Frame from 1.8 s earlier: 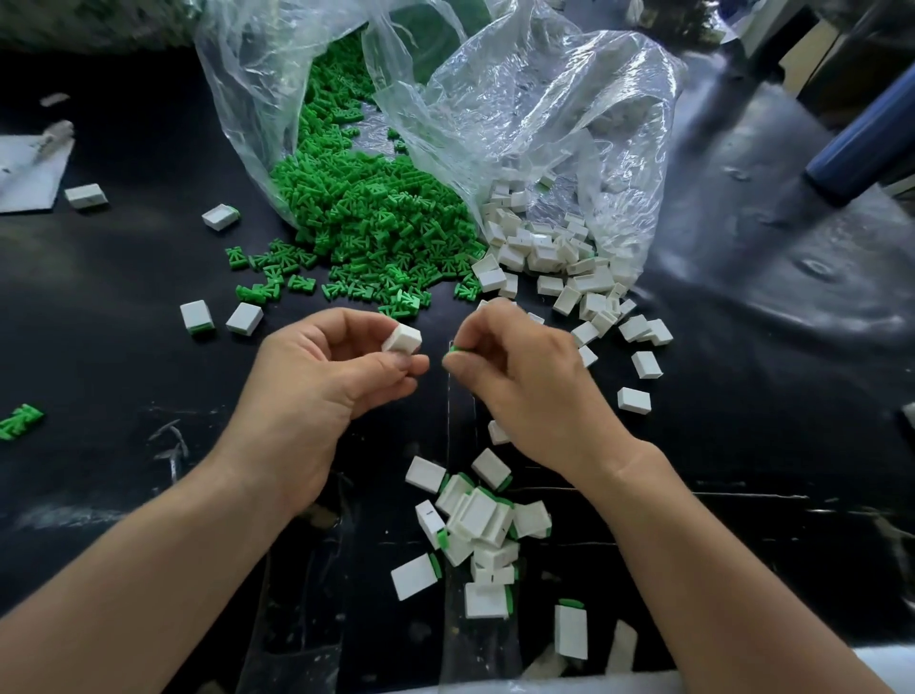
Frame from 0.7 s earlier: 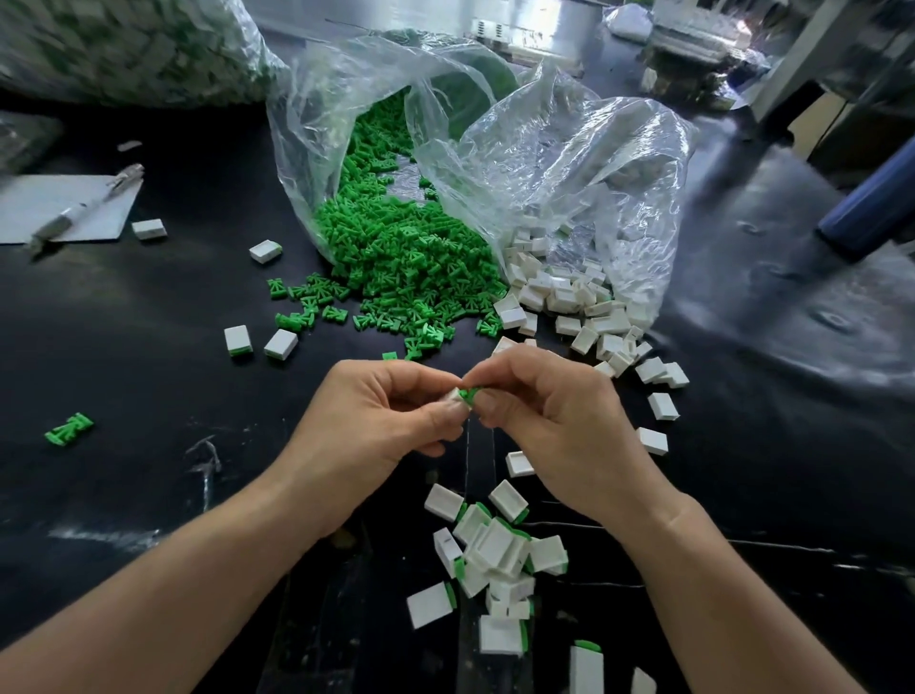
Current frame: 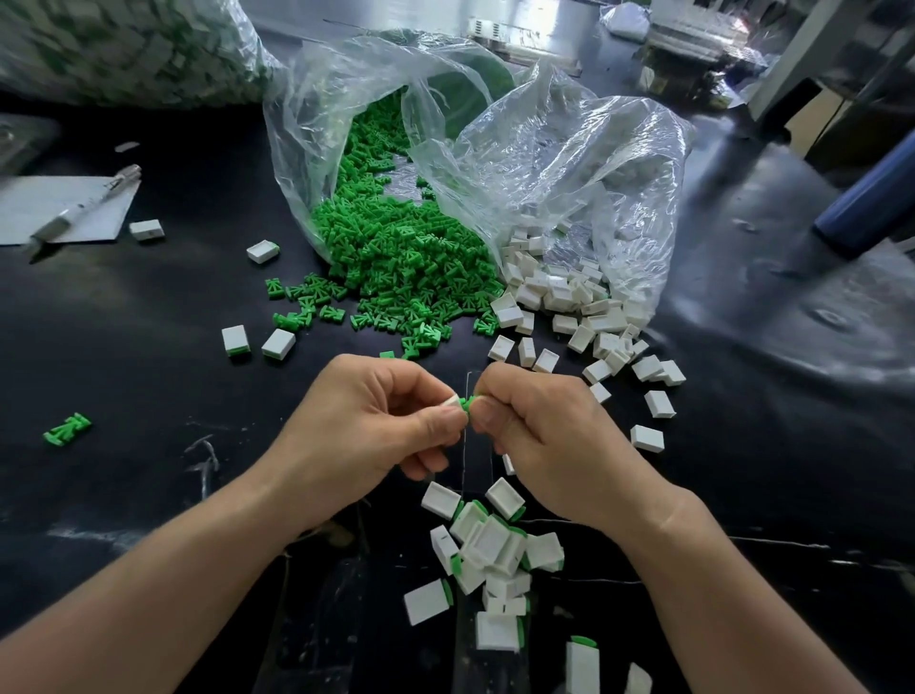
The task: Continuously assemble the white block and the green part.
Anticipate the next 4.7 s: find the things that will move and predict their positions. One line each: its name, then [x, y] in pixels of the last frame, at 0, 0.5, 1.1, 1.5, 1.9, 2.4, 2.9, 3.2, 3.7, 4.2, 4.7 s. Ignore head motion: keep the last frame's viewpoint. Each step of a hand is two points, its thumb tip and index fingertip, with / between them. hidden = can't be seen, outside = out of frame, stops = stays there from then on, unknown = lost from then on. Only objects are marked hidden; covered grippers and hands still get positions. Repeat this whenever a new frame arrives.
white plastic block: [450, 402] [451, 412] [465, 388] [470, 406] [465, 404] hidden hidden hidden hidden [484, 432] [541, 522]
green plastic part: [465, 403] [470, 397] [478, 387] [467, 390] [462, 391] hidden hidden hidden hidden [492, 416] [524, 514]
left hand: [471, 419]/[466, 423] [485, 428]/[476, 429] [479, 415]/[497, 397] [489, 415]/[500, 396] [478, 405]/[504, 391] [468, 410]/[488, 412] [482, 412]/[491, 413] [469, 405]/[498, 408] [467, 405]/[495, 400] [493, 436]/[505, 418] [485, 414]/[489, 398]
right hand: [469, 396]/[482, 426] [460, 415]/[476, 429] [486, 348]/[429, 437] [473, 360]/[445, 441] [468, 364]/[408, 421] [463, 372]/[446, 440] [447, 369]/[422, 416] [451, 369]/[413, 395] [461, 361]/[421, 414] [538, 342]/[545, 323] [528, 351]/[532, 321]

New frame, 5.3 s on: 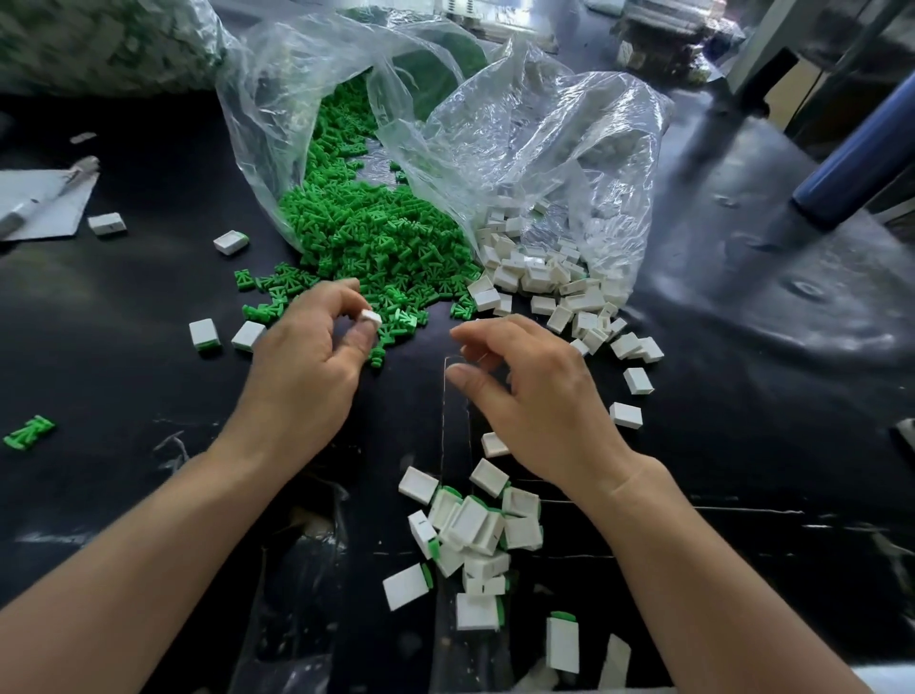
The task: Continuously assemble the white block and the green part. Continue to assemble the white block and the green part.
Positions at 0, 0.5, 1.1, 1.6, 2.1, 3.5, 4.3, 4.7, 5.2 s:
white plastic block: [370, 318] [390, 325] [429, 317] [334, 315] [387, 324] [437, 358] [444, 367] stops
green plastic part: hidden hidden hidden hidden [492, 345] [471, 343] [463, 350] [460, 360] [457, 360]
left hand: [371, 314]/[376, 315] [390, 315]/[390, 321] [430, 305]/[432, 307] [348, 301]/[348, 300] [406, 317]/[406, 317] [457, 368]/[464, 352] [456, 383]/[462, 360] [464, 375]/[466, 363] [467, 381]/[468, 372]
right hand: [443, 364]/[446, 327] [441, 367]/[442, 337] [455, 366]/[458, 346] [417, 386]/[406, 371] [480, 348]/[473, 320] [469, 340]/[469, 332] [460, 350]/[461, 340] [456, 360]/[453, 357] [456, 358]/[466, 393]

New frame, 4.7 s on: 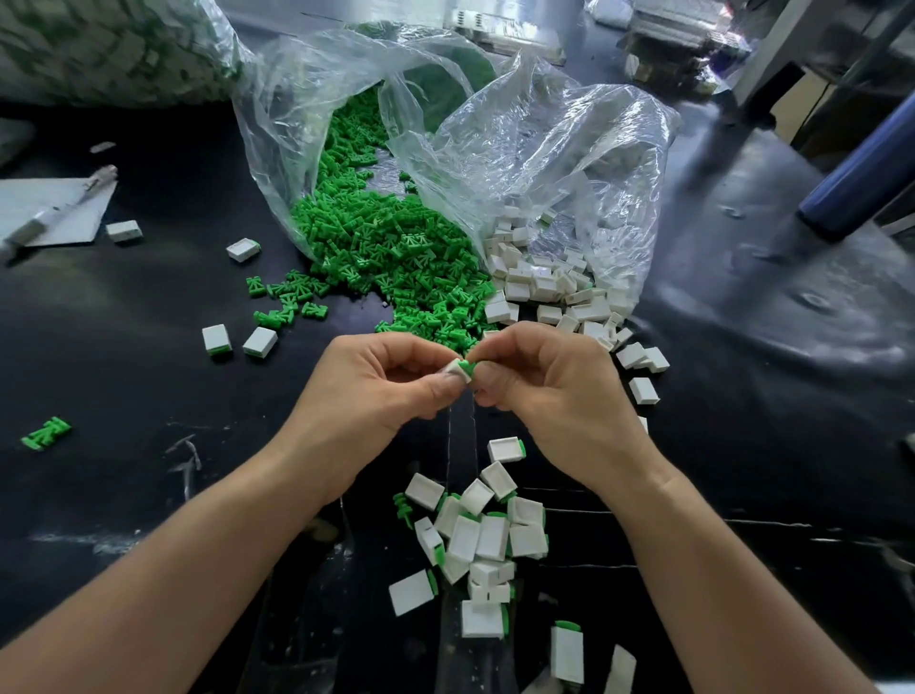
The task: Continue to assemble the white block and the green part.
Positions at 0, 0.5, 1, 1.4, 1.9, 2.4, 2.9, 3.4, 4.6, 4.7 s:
white plastic block: [456, 371] [452, 372] [452, 417] [449, 431] [445, 369] [452, 386] [450, 418] [448, 371] [458, 363] [461, 366]
green plastic part: [466, 368] [463, 368] [462, 415] [459, 430] [461, 364] [465, 390] [461, 418] [462, 370] [475, 354] [473, 358]
left hand: [471, 383]/[473, 371] [474, 389]/[474, 380] [462, 429]/[465, 429] [461, 437]/[461, 446] [466, 387]/[465, 384] [465, 401]/[476, 399] [455, 429]/[461, 438] [463, 393]/[476, 388] [472, 386]/[502, 362] [473, 390]/[497, 361]
right hand: [463, 368]/[460, 365] [463, 366]/[472, 401] [458, 408]/[497, 429] [457, 419]/[486, 437] [461, 362]/[473, 397] [466, 383]/[485, 410] [455, 412]/[489, 427] [457, 366]/[474, 403] [489, 320]/[433, 412] [488, 324]/[438, 411]

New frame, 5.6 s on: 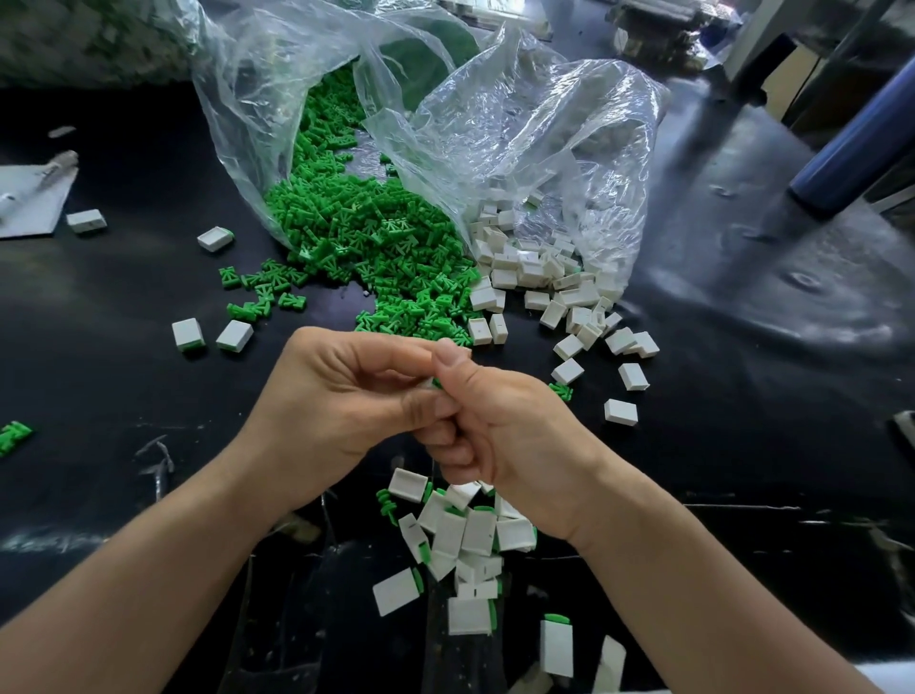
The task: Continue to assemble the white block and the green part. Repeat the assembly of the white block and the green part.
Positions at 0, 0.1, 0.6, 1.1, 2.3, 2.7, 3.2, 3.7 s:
white plastic block: [427, 384] [428, 383] [426, 378] hidden hidden [445, 357] [441, 373] [449, 358]
green plastic part: [436, 384] [436, 383] [435, 378] [442, 370] hidden [458, 348] [453, 374] [465, 354]
left hand: [449, 411]/[464, 354] [449, 409]/[466, 340] [449, 408]/[459, 364] [455, 404]/[473, 373] [460, 372]/[484, 377] [454, 370]/[480, 349] [456, 379]/[475, 360] [453, 372]/[484, 349]
right hand: [426, 345]/[441, 418] [424, 344]/[439, 419] [417, 343]/[384, 397] [450, 329]/[387, 437] [399, 365]/[370, 434] [488, 299]/[429, 409] [443, 331]/[448, 402] [472, 309]/[426, 407]

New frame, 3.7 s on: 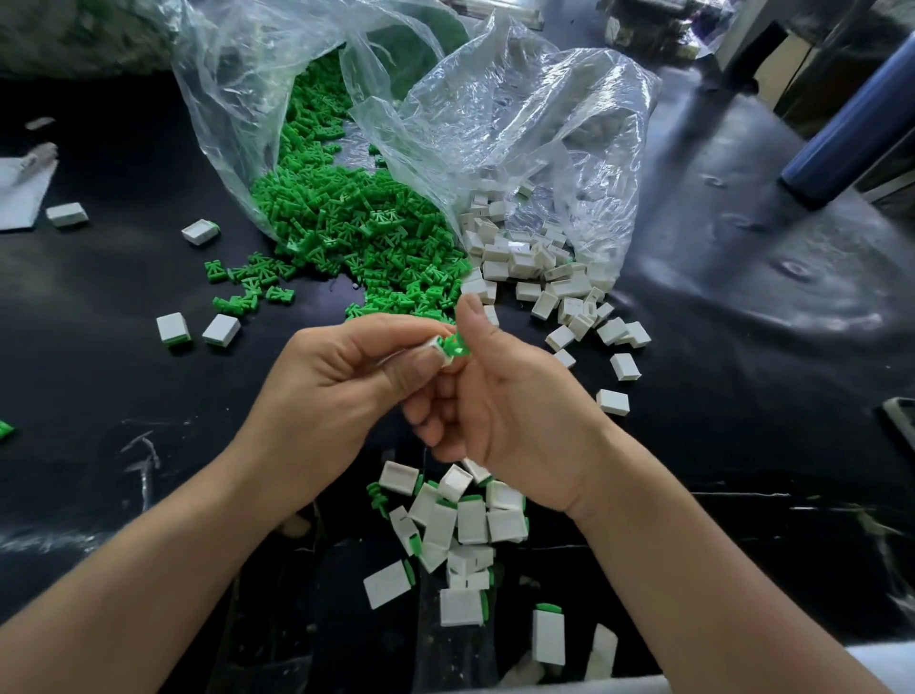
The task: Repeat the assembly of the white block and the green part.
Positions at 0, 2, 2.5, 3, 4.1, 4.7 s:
white plastic block: [437, 349] hidden hidden hidden [446, 376] [439, 373]
green plastic part: [453, 345] hidden hidden [450, 328] [454, 364] [446, 359]
right hand: [459, 299]/[415, 399] [402, 340]/[370, 402] [406, 343]/[379, 402] [438, 294]/[396, 394] [451, 320]/[433, 413] [442, 316]/[436, 410]

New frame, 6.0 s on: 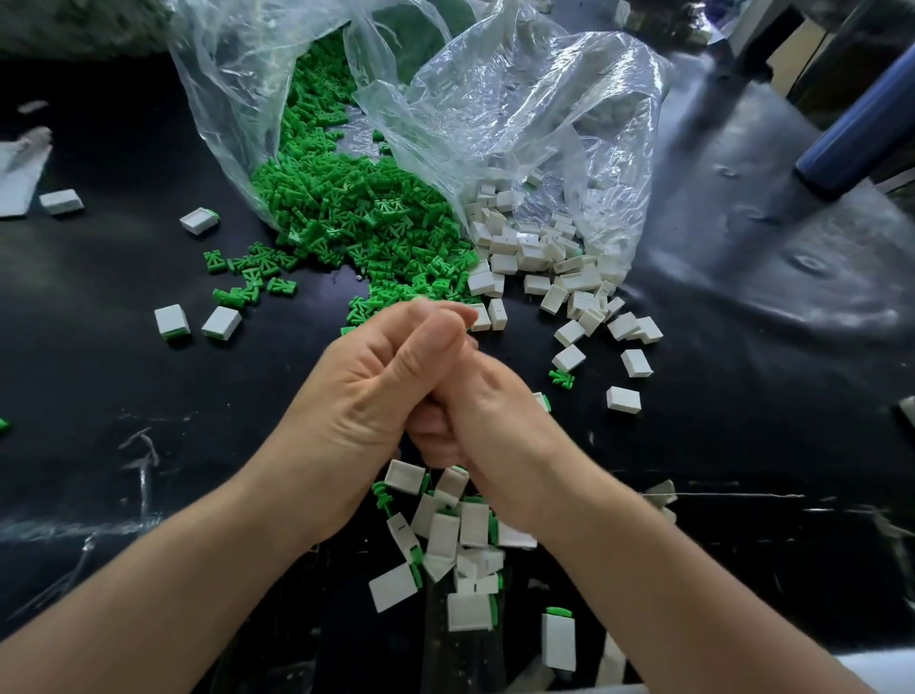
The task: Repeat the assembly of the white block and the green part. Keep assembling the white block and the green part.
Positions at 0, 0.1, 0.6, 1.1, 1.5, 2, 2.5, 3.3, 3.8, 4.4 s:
white plastic block: hidden hidden [450, 352] [447, 367] [444, 380] [442, 377] [454, 419] [474, 492] [499, 473] [499, 473]
green plastic part: [456, 327] [456, 325] [457, 339] [453, 346] [451, 352] [448, 359] hidden hidden [481, 461] [481, 461]
left hand: [508, 343]/[501, 328] [509, 367]/[487, 329] [463, 360]/[482, 357] [455, 372]/[468, 345] [446, 365]/[470, 367] [441, 367]/[462, 371] [445, 375]/[461, 376] [499, 412]/[496, 415] [472, 381]/[474, 400] [449, 372]/[458, 389]
right hand: [408, 305]/[411, 390] [471, 276]/[427, 387] [454, 304]/[432, 380] [421, 328]/[417, 391] [434, 311]/[441, 435] [444, 312]/[414, 404] [417, 330]/[427, 418] [557, 274]/[557, 305] [498, 318]/[488, 278] [503, 321]/[497, 313]

